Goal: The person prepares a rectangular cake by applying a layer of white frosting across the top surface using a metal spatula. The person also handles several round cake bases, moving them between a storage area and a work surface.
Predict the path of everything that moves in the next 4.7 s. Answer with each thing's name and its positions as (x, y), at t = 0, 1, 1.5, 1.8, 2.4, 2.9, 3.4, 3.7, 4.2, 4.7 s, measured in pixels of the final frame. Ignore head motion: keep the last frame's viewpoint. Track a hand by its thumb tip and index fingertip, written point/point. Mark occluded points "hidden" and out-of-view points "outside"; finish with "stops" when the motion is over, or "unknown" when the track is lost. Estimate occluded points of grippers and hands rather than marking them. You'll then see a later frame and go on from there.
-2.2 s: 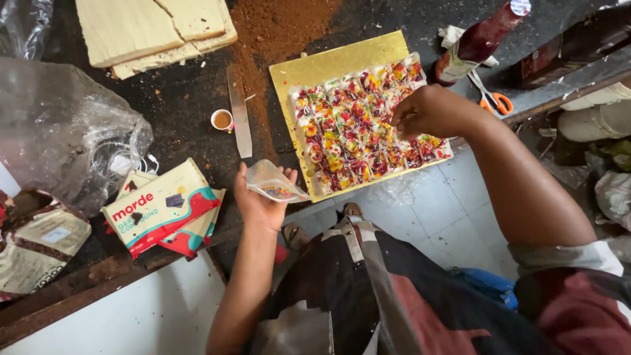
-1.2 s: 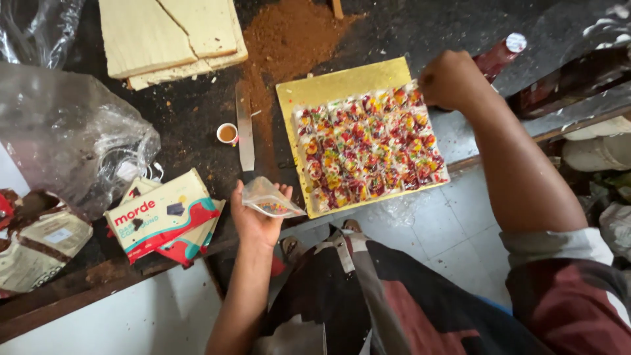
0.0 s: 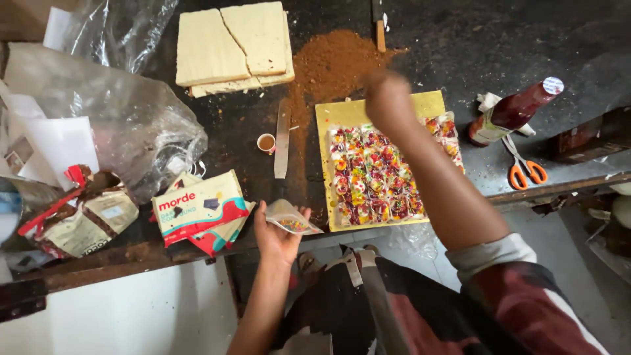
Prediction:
small clear bag of sprinkles: (290, 219) (312, 208) (302, 235) (297, 250) (302, 228) (258, 217) (242, 248) (210, 281) outside hidden
left hand: (259, 205)/(284, 202) (268, 201)/(288, 196) (306, 240)/(306, 230) (293, 243)/(290, 232) (295, 236)/(301, 225) (245, 223)/(238, 223) (235, 260)/(223, 266) (203, 315)/(198, 327) outside (172, 327)/(120, 314)
right hand: (373, 85)/(362, 82) (342, 223)/(332, 209) (333, 230)/(325, 228) (318, 236)/(315, 233) (314, 224)/(313, 223) (261, 206)/(267, 203) (230, 241)/(230, 241) (194, 263)/(195, 262) outside (213, 284)/(181, 252)

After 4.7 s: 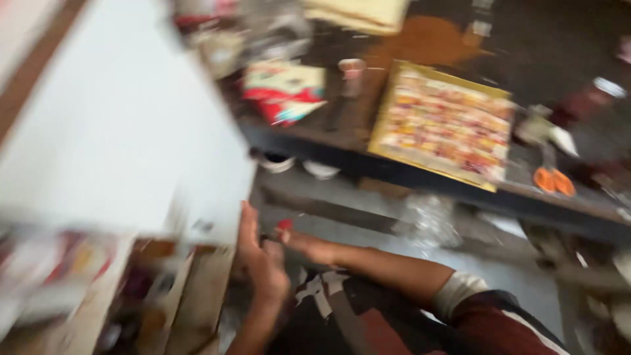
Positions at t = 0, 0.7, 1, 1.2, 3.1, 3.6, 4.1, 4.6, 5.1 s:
gold board with decorated cake slices: (444, 126) (462, 246) (457, 237) (458, 225) (613, 56) (614, 53) (554, 19) hidden hidden
left hand: (270, 239)/(251, 209) (366, 215)/(360, 218) (366, 219)/(365, 234) (372, 214)/(377, 225) (525, 24)/(530, 29) (584, 35)/(574, 45) (560, 29)/(547, 49) (445, 170)/(448, 166) (480, 213)/(461, 182)
right hand: (281, 253)/(276, 221) (488, 341)/(481, 344) (502, 326)/(488, 318) (500, 311)/(490, 302) outside outside outside (440, 186)/(457, 166) (482, 243)/(525, 243)

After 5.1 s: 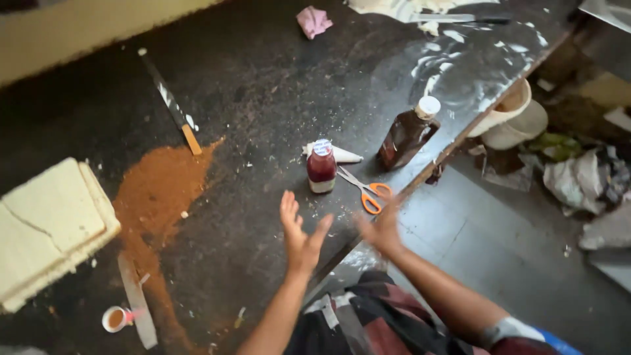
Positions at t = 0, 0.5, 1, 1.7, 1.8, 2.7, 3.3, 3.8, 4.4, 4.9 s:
red syrup bottle: (321, 169) (309, 281) (254, 333) outside outside outside outside hidden hidden hidden
dark brown syrup bottle with white cap: (407, 136) (439, 238) (299, 284) (179, 345) (179, 345) (179, 345) (179, 345) hidden hidden hidden
small white piping bag: (340, 155) (340, 155) (340, 155) (355, 184) (355, 189) (370, 43) (370, 43) (370, 43) hidden hidden
left hand: (329, 219)/(288, 194) (329, 255)/(295, 244) (277, 306)/(239, 313) (308, 307)/(288, 290) (334, 283)/(319, 263) (276, 183)/(255, 171) (275, 209)/(256, 196) (445, 209)/(433, 170) outside outside
right hand: (355, 215)/(380, 185) (403, 234)/(432, 206) (306, 291)/(311, 250) (346, 184)/(357, 173) (346, 185)/(356, 176) (316, 261)/(303, 237) (349, 199)/(351, 183) (424, 198)/(398, 193) outside (563, 336)/(617, 348)

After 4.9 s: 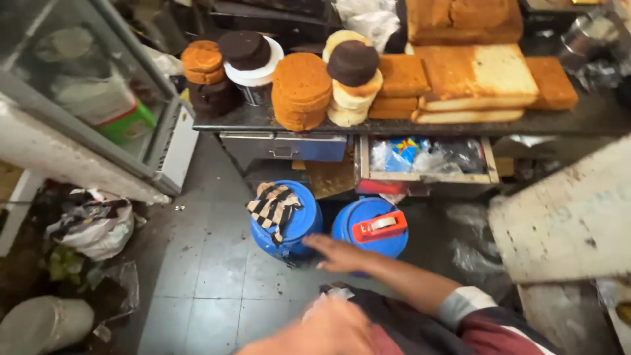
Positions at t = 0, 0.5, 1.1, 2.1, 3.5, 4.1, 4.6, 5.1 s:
stack of brown rectangular cake slabs: (463, 20) (463, 20) (463, 20) (463, 20) outside outside outside (446, 12)
golden sponge slab with pale patch: (475, 74) (475, 74) (475, 74) (475, 74) (475, 74) (475, 74) (475, 74) (528, 10)
left hand: (309, 279)/(311, 259) (307, 310)/(312, 300) (337, 245)/(335, 245) (259, 353)/(277, 323) (410, 2)/(403, 17) outside outside/(400, 4) (424, 114)/(417, 116)
right hand: (324, 269)/(306, 240) (383, 245)/(383, 212) (414, 336)/(416, 280) (370, 304)/(353, 257) outside/(499, 7) outside outside (506, 63)/(498, 72)

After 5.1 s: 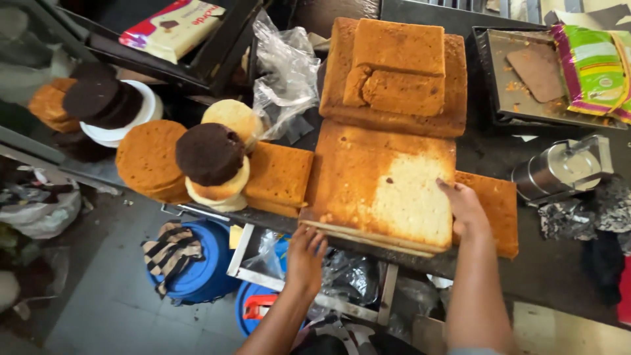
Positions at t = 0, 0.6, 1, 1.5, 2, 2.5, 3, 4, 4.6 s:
golden sponge slab with pale patch: (383, 187) (389, 236) (413, 266) (355, 324) outside outside outside stops
left hand: (305, 232)/(304, 226) (298, 236)/(301, 233) (313, 236)/(335, 240) (239, 340)/(264, 317) outside outside outside outside outside
right hand: (439, 180)/(434, 182) (455, 253)/(446, 243) (514, 303)/(480, 266) (437, 301)/(404, 276) outside outside outside outside outside

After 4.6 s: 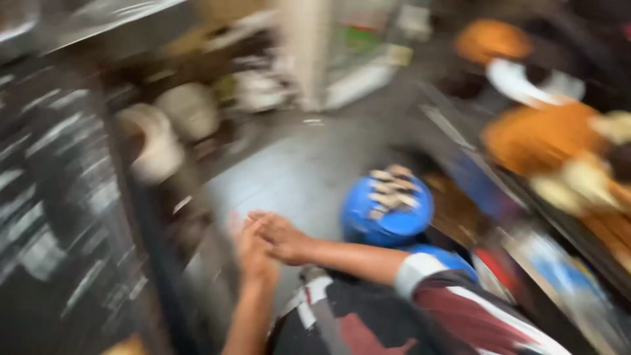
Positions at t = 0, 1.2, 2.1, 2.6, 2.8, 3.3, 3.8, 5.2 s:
golden sponge slab with pale patch: (123, 348) hidden hidden hidden hidden hidden hidden outside
left hand: (257, 229)/(246, 208) outside outside outside outside (572, 194)/(597, 201) (451, 234)/(454, 237) outside
right hand: (262, 258)/(250, 220) outside outside outside outside outside outside outside

